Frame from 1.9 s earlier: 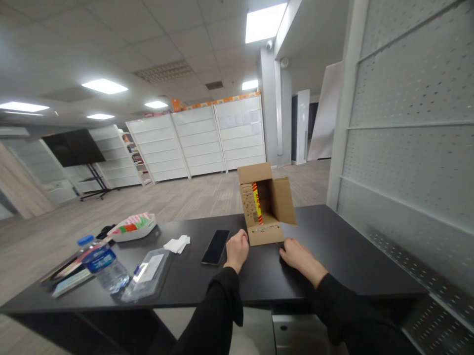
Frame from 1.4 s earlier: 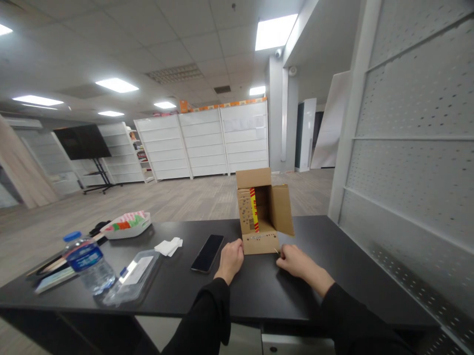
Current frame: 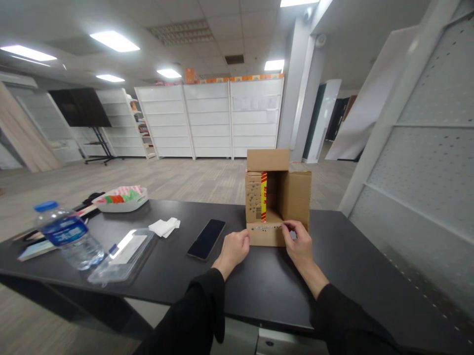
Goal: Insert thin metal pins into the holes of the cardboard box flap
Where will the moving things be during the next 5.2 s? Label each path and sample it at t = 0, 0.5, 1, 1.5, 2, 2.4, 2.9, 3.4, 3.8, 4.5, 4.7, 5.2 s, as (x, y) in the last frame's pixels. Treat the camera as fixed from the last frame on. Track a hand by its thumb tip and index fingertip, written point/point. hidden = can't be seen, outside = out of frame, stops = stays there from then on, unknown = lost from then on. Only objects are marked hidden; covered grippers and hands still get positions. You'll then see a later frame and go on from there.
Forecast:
right hand: (286, 226)/(284, 225) (283, 227)/(280, 227) (278, 229)/(274, 227) (276, 229)/(272, 229) (277, 231)/(272, 229) (275, 232)/(271, 230) (274, 233)/(269, 230) stops

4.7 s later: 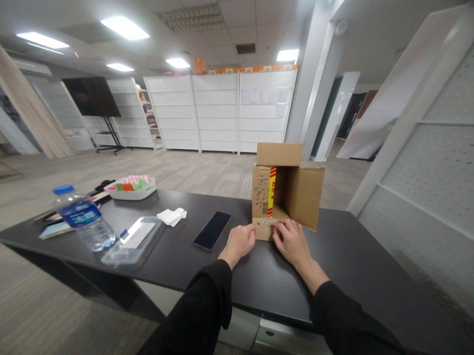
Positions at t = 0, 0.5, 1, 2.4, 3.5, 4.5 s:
right hand: (276, 231)/(273, 228) (277, 231)/(273, 228) (276, 230)/(272, 228) (258, 228)/(254, 222) (262, 224)/(258, 220) (264, 223)/(261, 217)

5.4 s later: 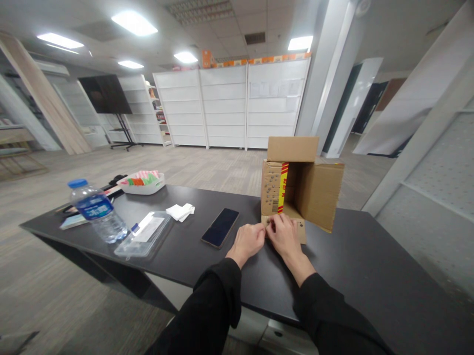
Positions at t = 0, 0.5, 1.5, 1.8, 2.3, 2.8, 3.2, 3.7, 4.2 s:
thin metal pin tool: hidden hidden (284, 236) (285, 248) hidden hidden hidden hidden hidden
left hand: (261, 231)/(263, 237) (260, 231)/(263, 237) (260, 232)/(263, 237) (260, 232)/(264, 236) (252, 231)/(256, 231) (248, 229)/(251, 218) (250, 227)/(253, 220) stops
right hand: (272, 223)/(270, 224) (273, 223)/(269, 223) (279, 233)/(272, 227) (279, 244)/(274, 240) (273, 249)/(268, 246) (269, 253)/(266, 252) (269, 253)/(267, 255) stops

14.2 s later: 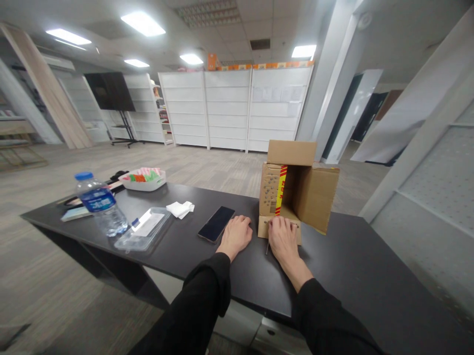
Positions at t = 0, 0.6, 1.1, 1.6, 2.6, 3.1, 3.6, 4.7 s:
right hand: (272, 224)/(272, 226) (272, 225)/(272, 226) (271, 225)/(270, 227) (275, 226)/(273, 227) (276, 245)/(269, 244) (273, 248)/(268, 248) (272, 252)/(268, 254) (267, 255)/(267, 255)

